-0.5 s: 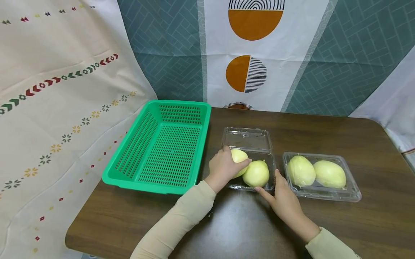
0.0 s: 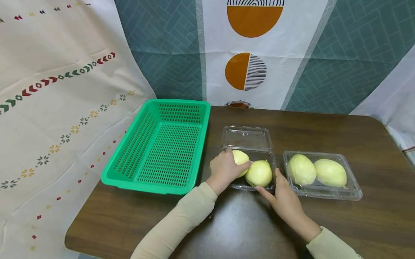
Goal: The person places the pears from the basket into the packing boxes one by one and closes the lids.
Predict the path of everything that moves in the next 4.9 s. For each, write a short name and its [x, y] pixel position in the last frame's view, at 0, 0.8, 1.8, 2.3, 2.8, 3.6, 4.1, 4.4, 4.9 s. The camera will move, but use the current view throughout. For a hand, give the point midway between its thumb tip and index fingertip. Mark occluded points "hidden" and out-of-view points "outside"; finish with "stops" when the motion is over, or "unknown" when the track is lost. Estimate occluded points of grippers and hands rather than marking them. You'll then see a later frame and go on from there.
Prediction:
left hand: [239, 158] [239, 159] [232, 144] [227, 142] [223, 141] [220, 140] [223, 139] stops

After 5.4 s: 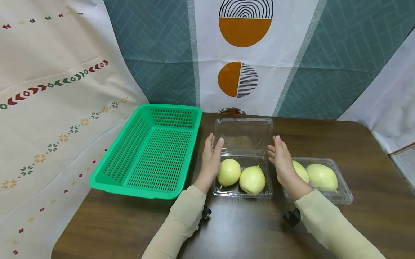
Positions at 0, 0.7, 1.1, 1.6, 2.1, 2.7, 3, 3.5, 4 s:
clear plastic clamshell box: [243, 162] [243, 164] [244, 167] [244, 170] [244, 171] [243, 175] stops
left hand: [214, 136] [214, 136] [214, 140] [213, 144] [212, 145] [209, 155] [208, 163] [209, 175] [210, 184]
right hand: [275, 137] [276, 136] [276, 141] [276, 147] [277, 149] [274, 166] [274, 174] [269, 187] [266, 192]

